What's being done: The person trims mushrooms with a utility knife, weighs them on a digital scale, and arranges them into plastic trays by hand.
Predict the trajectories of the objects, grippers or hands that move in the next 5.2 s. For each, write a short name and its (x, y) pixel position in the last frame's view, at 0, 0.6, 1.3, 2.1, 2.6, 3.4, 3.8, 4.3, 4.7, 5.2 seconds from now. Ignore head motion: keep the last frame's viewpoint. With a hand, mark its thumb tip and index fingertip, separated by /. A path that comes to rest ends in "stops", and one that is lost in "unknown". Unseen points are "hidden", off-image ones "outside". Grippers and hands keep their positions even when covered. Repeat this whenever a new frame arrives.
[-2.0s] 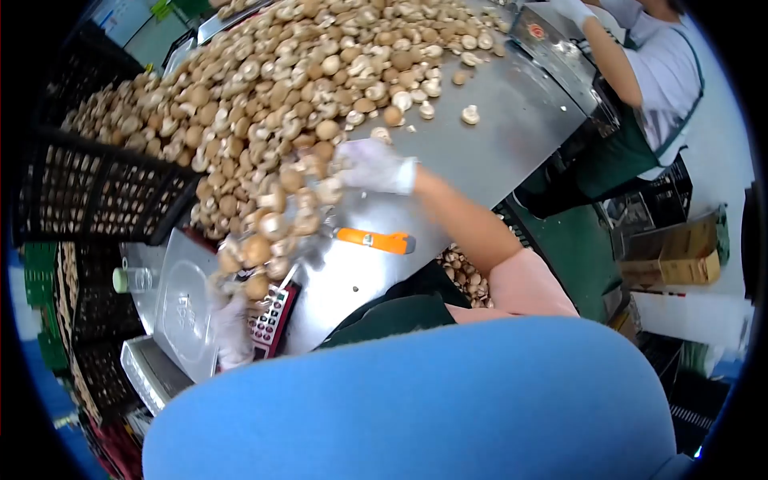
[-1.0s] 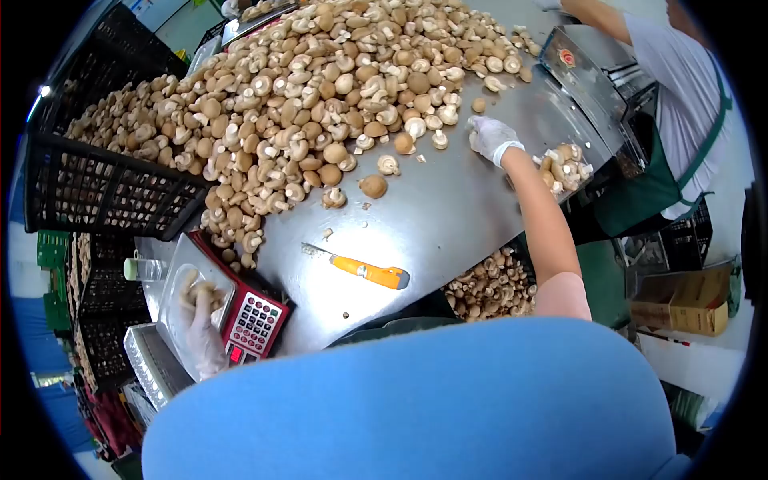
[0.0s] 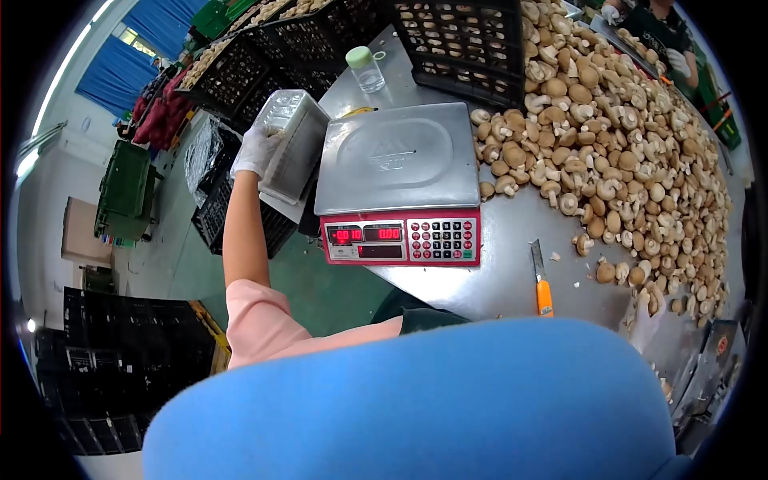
clear plastic mushroom tray: (278, 118) (279, 121) (418, 168) (409, 160) stops
handful of brown mushrooms: (642, 306) (607, 293) (511, 173) (433, 167) stops
handful of brown mushrooms: hidden hidden hidden hidden (679, 254) (663, 274) (661, 276) (654, 271) (647, 263) (629, 272)
handful of brown mushrooms: hidden hidden hidden hidden hidden (668, 256) (647, 254) (645, 262) (630, 269) (625, 270)
left hand: (280, 132)/(278, 131) (274, 133)/(272, 127) (417, 206)/(428, 191) (444, 200)/(453, 179) (583, 249)/(610, 236) (658, 272)/(672, 266) (641, 272)/(648, 259) (638, 283)/(643, 266) (622, 300)/(632, 270) (615, 290)/(630, 260)
right hand: (644, 293)/(652, 287) (614, 289)/(622, 266) (493, 186)/(494, 156) (672, 287)/(690, 285) (675, 254)/(691, 252) (665, 276)/(680, 279) (666, 283)/(680, 281) (649, 276)/(674, 270) (635, 279)/(668, 260) (625, 281)/(648, 267)

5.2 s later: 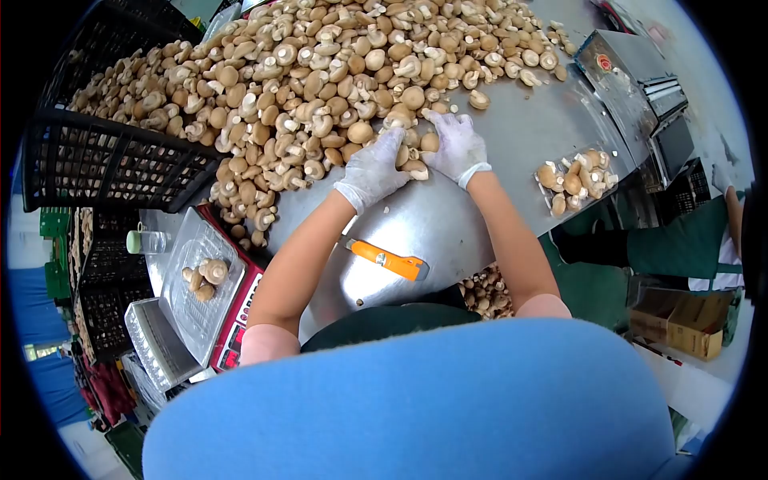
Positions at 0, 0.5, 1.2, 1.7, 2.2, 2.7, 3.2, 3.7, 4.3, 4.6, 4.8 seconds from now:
orange utility knife: (382, 258) (382, 258) (382, 258) (382, 258) (382, 258) (358, 260) (332, 293) (388, 238) (360, 250) stops
handful of brown mushrooms: (431, 136) (465, 123) (326, 192) (193, 289) (207, 269) stops
handful of brown mushrooms: (406, 150) (361, 163) (282, 275) (185, 309) (176, 329) (282, 294) (307, 299) (315, 297) (320, 285) (381, 194) (373, 210)
left hand: (416, 175)/(403, 138) (369, 166)/(359, 147) (269, 276)/(275, 260) (184, 310)/(169, 299) (176, 322)/(160, 323) (281, 310)/(274, 290) (306, 317)/(301, 292) (314, 312)/(311, 292) (329, 293)/(330, 274) (383, 206)/(387, 177) (388, 197)/(401, 178)
right hand: (427, 151)/(432, 116) (467, 97)/(454, 108) (302, 157)/(290, 202) (186, 314)/(180, 281) (327, 225)/(324, 203) (344, 270)/(338, 254) (326, 302)/(325, 290) (381, 248)/(384, 237) (446, 155)/(431, 141) (421, 164)/(403, 140) (421, 145)/(401, 134)

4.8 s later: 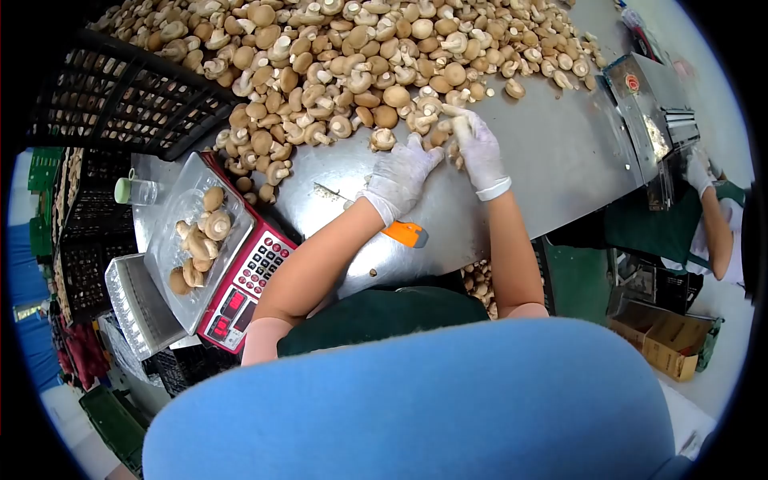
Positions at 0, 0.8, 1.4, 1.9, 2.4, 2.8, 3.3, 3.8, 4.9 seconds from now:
orange utility knife: (390, 228) (390, 228) (390, 228) (390, 228) (390, 228) (390, 228) (361, 212) (370, 232) (373, 242)
handful of brown mushrooms: (404, 177) (357, 263) (174, 264) (176, 273) stops
handful of small mushrooms: (454, 138) (451, 147) (420, 151) (457, 150) (462, 145) (383, 195) (307, 251) (319, 248) (333, 252)
left hand: (420, 166)/(435, 149) (321, 293)/(359, 225) (174, 272)/(147, 248) (144, 280)/(137, 259) (153, 295)/(136, 277) (193, 306)/(178, 281) (305, 257)/(305, 227) (319, 254)/(322, 235) (315, 253)/(341, 229)
right hand: (465, 120)/(446, 105) (455, 162)/(456, 139) (413, 157)/(413, 137) (445, 155)/(449, 137) (448, 152)/(452, 136) (369, 206)/(372, 184) (351, 231)/(344, 205) (357, 249)/(351, 226) (375, 253)/(367, 240)

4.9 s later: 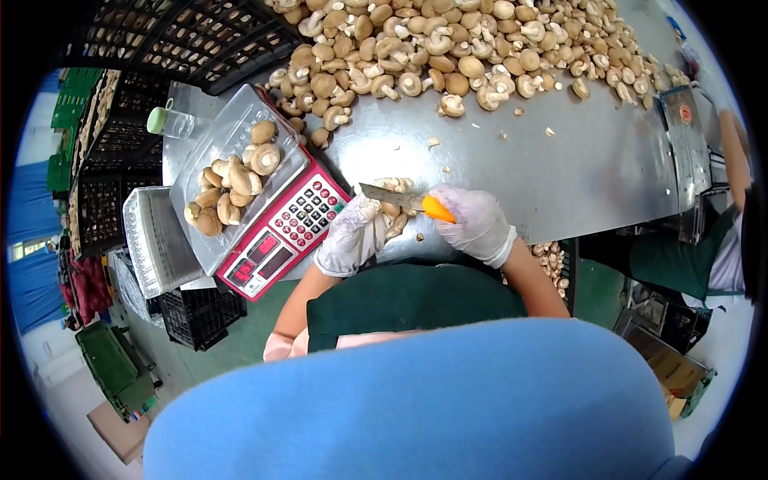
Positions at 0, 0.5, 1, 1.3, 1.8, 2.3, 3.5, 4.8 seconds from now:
orange utility knife: (428, 205) (442, 200) (441, 197) (444, 174) (436, 177) stops
handful of small mushrooms: (392, 206) (402, 223) (402, 226) (400, 216) (394, 220) (395, 212) (399, 218) (279, 287)
left hand: (375, 203)/(403, 184) (407, 218)/(416, 224) (405, 222)/(418, 221) (404, 214)/(419, 198) (402, 231)/(413, 225) (407, 213)/(416, 214) (410, 221)/(417, 209) (282, 288)/(290, 282)
right hand: (434, 215)/(428, 201) (444, 212)/(440, 197) (441, 209)/(440, 195) (441, 185)/(447, 170) (520, 99)/(526, 85) (499, 103)/(501, 83) outside (253, 100)/(254, 96)

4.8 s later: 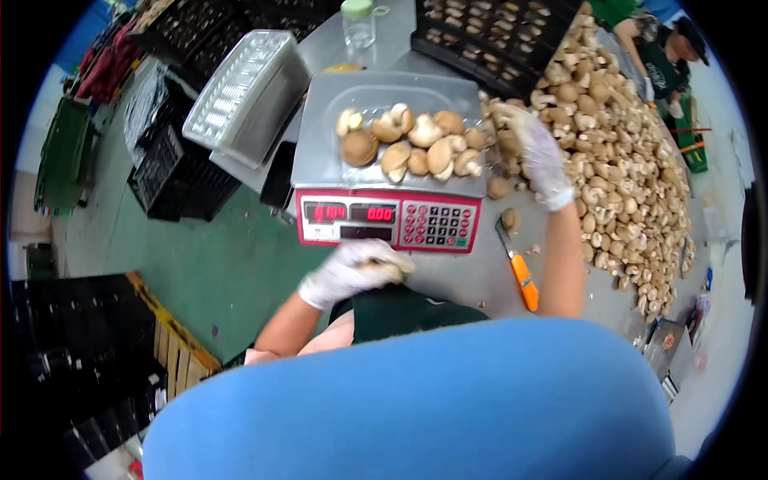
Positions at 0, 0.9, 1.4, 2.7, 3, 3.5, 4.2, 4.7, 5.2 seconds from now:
clear plastic mushroom tray: (408, 138) (408, 138) (408, 138) (555, 276) (572, 332) (587, 342) (606, 354) stops
clear plastic mushroom tray: hidden hidden hidden hidden hidden hidden (239, 75) (261, 22) (403, 124)
handful of small mushrooms: (386, 266) (378, 97) hidden hidden hidden hidden hidden hidden hidden
left hand: (393, 270)/(402, 270) (394, 117)/(397, 99) (515, 122)/(508, 102) (519, 262)/(531, 226) (562, 318)/(572, 293) (532, 200)/(545, 184) (248, 87)/(243, 87) (246, 62)/(244, 60) (417, 167)/(430, 145)
right hand: (512, 123)/(501, 113) (524, 178)/(524, 162) (545, 199)/(546, 186) (578, 303)/(581, 295) (591, 360)/(590, 362) (605, 382)/(604, 383) (569, 277)/(574, 272) (569, 277)/(573, 273) (584, 199)/(613, 173)

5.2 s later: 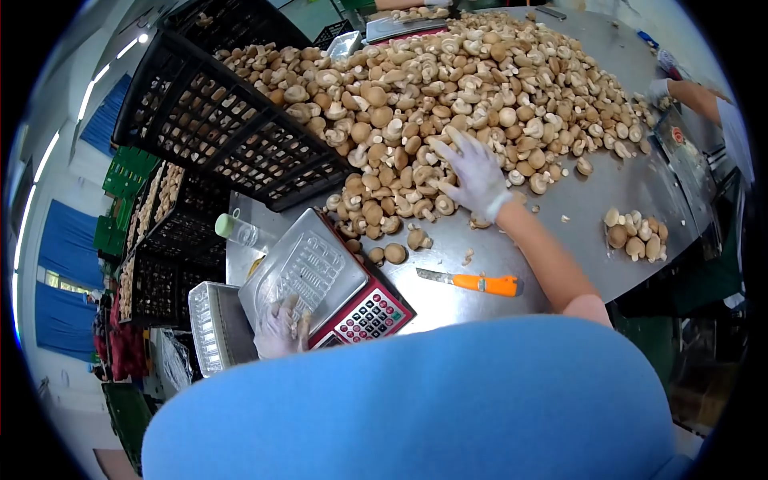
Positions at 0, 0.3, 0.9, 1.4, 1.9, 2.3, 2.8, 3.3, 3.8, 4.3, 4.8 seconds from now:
handful of round brown mushrooms: hidden (366, 148) (375, 167) (380, 152) (319, 190) (277, 283) (292, 288) (290, 299) stops
left hand: (303, 312)/(294, 296) (350, 224)/(333, 183) (388, 200)/(360, 165) (400, 180)/(363, 140) (346, 220)/(329, 189) (293, 303)/(268, 273) (272, 307)/(256, 288) (227, 360)/(209, 344) (244, 441)/(229, 433) (258, 426)/(246, 414) (418, 349)/(413, 324)
right hand: (446, 182)/(433, 139) (382, 157)/(351, 119) (394, 164)/(361, 145) (395, 161)/(371, 122) (329, 210)/(303, 167) (278, 296)/(260, 266) (283, 265)/(271, 259) (272, 283)/(264, 272) (254, 305)/(233, 298) (467, 198)/(460, 179) (473, 251)/(468, 217)

